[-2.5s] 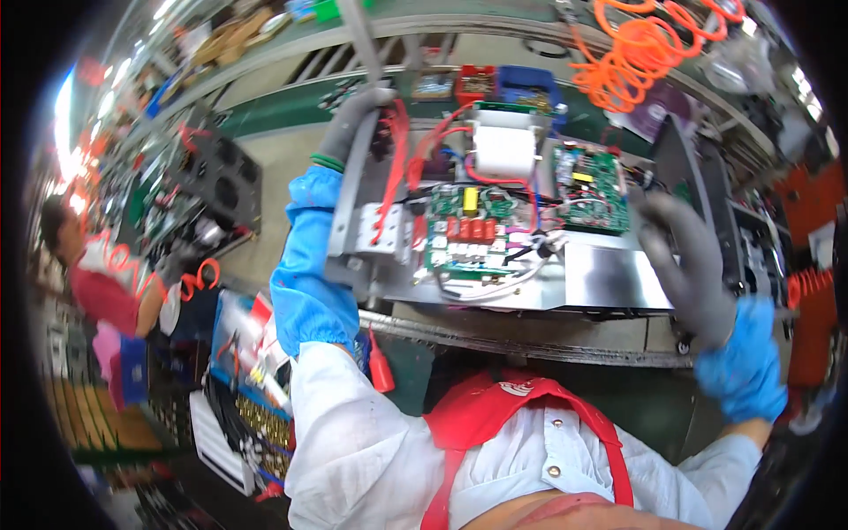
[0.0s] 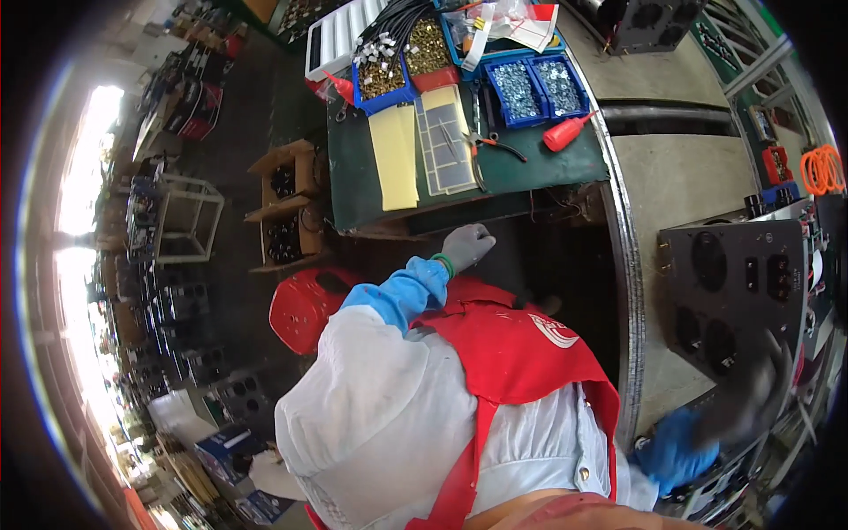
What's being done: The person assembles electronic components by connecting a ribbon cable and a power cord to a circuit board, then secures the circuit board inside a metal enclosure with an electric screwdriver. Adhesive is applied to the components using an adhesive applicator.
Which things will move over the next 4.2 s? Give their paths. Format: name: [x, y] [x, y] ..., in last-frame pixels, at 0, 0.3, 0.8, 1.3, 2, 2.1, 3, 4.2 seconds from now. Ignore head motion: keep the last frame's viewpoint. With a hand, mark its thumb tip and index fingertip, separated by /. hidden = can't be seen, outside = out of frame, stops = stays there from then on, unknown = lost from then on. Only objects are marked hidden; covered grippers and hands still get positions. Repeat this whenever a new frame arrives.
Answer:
metal tweezers: [447, 139] [447, 139] [458, 124] [446, 128] [475, 92] [496, 117] [670, 453] [738, 419]
silver rating label: hidden hidden [455, 139] [456, 137] [491, 80] [521, 102] [667, 404] [749, 380]
left hand: [497, 240]/[492, 239] [455, 211]/[456, 209] [440, 177]/[444, 162] [468, 175]/[473, 152] [471, 137]/[476, 140] [482, 102]/[495, 115] [671, 394]/[669, 390] [750, 364]/[751, 359]
right hand: [766, 379]/[781, 349] [465, 171]/[479, 158] [468, 139]/[477, 138] [464, 140]/[462, 150] [499, 120]/[505, 115] [514, 150]/[523, 143] [675, 441]/[663, 415] [740, 395]/[745, 395]

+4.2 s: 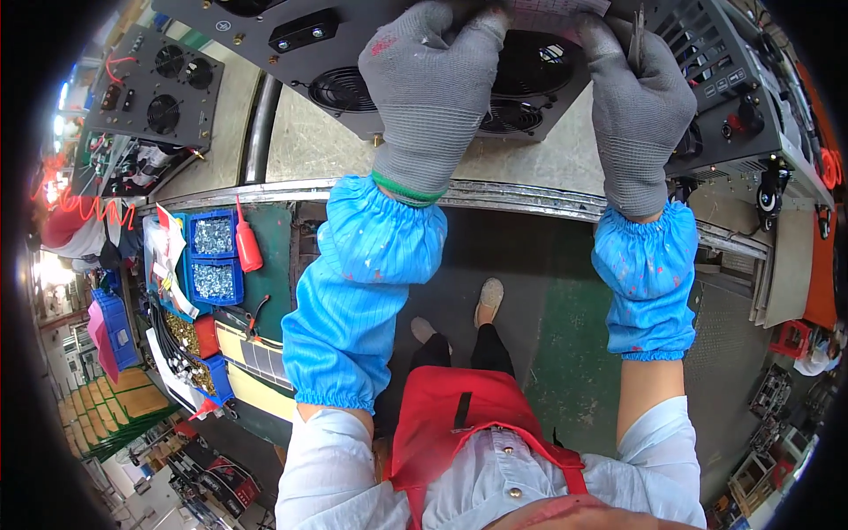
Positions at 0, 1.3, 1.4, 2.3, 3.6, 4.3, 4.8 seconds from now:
metal tweezers: [637, 37] [638, 42] [636, 39] [616, 216] hidden hidden hidden
silver rating label: [550, 8] [557, 2] [556, 1] [529, 4] hidden hidden hidden
left hand: [501, 9]/[496, 9] [515, 10]/outside [504, 15]/[482, 7] [685, 96]/[678, 89] unknown
right hand: [588, 30]/[595, 18] [587, 24]/[599, 13] [600, 25]/[608, 17] [605, 238]/[599, 232] unknown

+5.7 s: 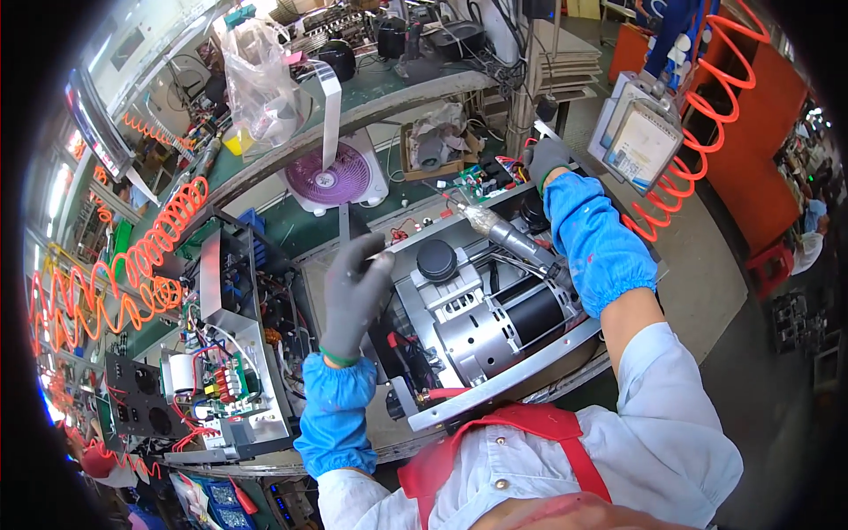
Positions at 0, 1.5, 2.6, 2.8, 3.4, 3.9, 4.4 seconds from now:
grey metal enclosure with circuit boards and fans: [228, 355] [228, 355] [248, 379] [246, 375] [244, 390] [238, 391] [231, 392]
wheeled chassis with compressor: [477, 305] [493, 290] [515, 263] stops
metal tweezers: [546, 132] [499, 125] [410, 451] [389, 471] [306, 497] [309, 497] [431, 414]
small white QR code sticker: [539, 125] [482, 106] [382, 439] [359, 460] [282, 485] [288, 484] hidden
left hand: [408, 246]/[402, 227] [410, 262]/[410, 256] [196, 409]/[196, 398] [198, 405]/[200, 393] [210, 418]/[211, 405] [208, 418]/[207, 407] [200, 431]/[198, 418]
right hand: [557, 147]/[558, 153] [506, 141]/[497, 133] [430, 466]/[415, 451] [409, 485]/[395, 471] [323, 509]/[309, 498] [326, 513]/[317, 498] [451, 411]/[445, 388]

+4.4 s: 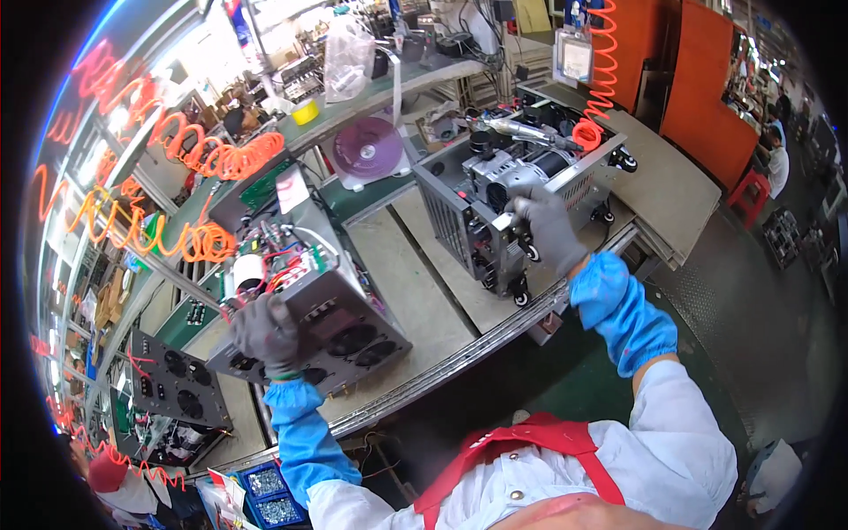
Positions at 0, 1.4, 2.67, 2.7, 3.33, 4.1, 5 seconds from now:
grey metal enclosure with circuit boards and fans: [305, 285] [293, 257] [303, 252] [303, 259] [301, 257] [305, 302] [340, 319]
wheeled chassis with compressor: [519, 185] [521, 213] [511, 183] stops
metal tweezers: [505, 220] hidden [444, 106] [444, 105] [477, 155] [408, 257] [361, 277]
small white QR code sticker: hidden hidden hidden hidden [463, 142] [383, 258] [339, 270]
left hand: [277, 297]/[271, 297] [255, 308]/[251, 310] [277, 311]/[270, 310] [275, 317]/[269, 316] [275, 308]/[268, 302] [274, 298]/[266, 293] [301, 302]/[283, 280]
right hand: [519, 202]/[509, 191] [515, 106]/[518, 106] [460, 108]/[458, 108] [447, 111]/[443, 108] [493, 170]/[478, 162] [432, 263]/[417, 251] [376, 293]/[364, 274]

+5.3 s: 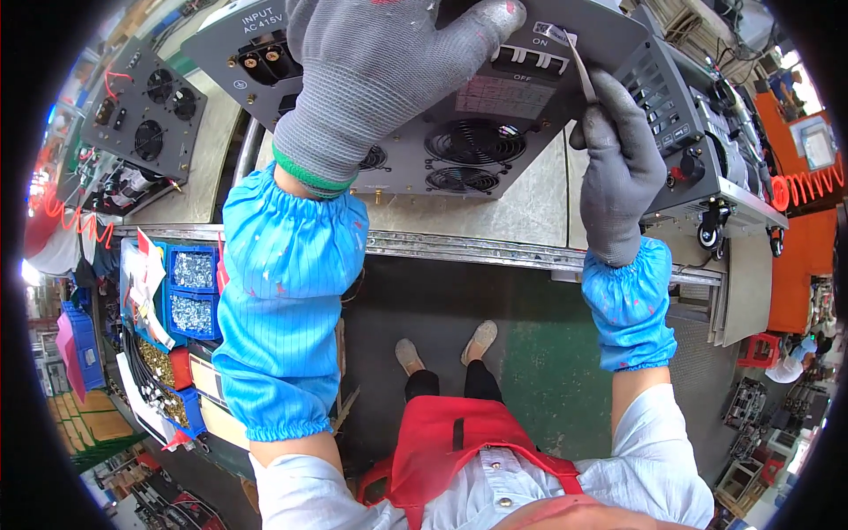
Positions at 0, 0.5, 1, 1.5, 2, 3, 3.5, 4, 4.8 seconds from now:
grey metal enclosure with circuit boards and fans: [444, 106] [446, 109] [444, 112] [416, 64] stops
metal tweezers: [582, 70] [580, 66] [578, 65] [610, 90] [375, 352] hidden hidden hidden hidden
black power cord: hidden hidden hidden hidden hidden hidden hidden [327, 450] [352, 528]
left hand: [507, 8]/outside [513, 0]/outside [529, 9]/outside [580, 31]/outside [370, 435]/[366, 428] [392, 480]/[395, 477] [327, 448]/[326, 444] [320, 446]/[324, 444] outside/[392, 517]
right hand: [590, 112]/[595, 75] [585, 111]/[587, 76] [583, 111]/[589, 76] [602, 139]/[611, 107] [395, 360]/[385, 350] [251, 448]/[244, 438] [258, 455]/[249, 446] [266, 455]/[254, 448] [327, 529]/outside

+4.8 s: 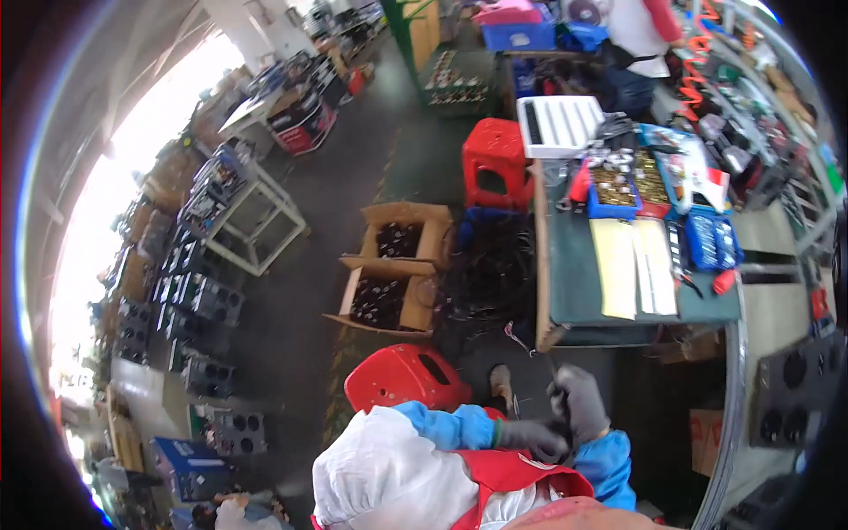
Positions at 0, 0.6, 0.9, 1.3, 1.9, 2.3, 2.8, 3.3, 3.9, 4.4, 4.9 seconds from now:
black power cord: [556, 397] [662, 461] [710, 507] [738, 494] [745, 495] [735, 505] [723, 476] [758, 450] [779, 428] [791, 389] [799, 366]
powered screwdriver with orange coiled hose: hidden hidden hidden hidden hidden hidden [742, 493] hidden hidden [782, 447] [793, 405]
left hand: [564, 439]/[572, 438] [717, 398]/[720, 409] [751, 472]/[742, 489] [745, 494]/[732, 506] [747, 501]/[735, 504] [730, 521]/[723, 520] [721, 501]/[716, 502] [757, 471]/[752, 475] [771, 451]/[763, 456] [785, 410]/[771, 425] [801, 389]/[795, 403]
right hand: [567, 373]/[555, 379] [605, 522]/[604, 509] outside unknown

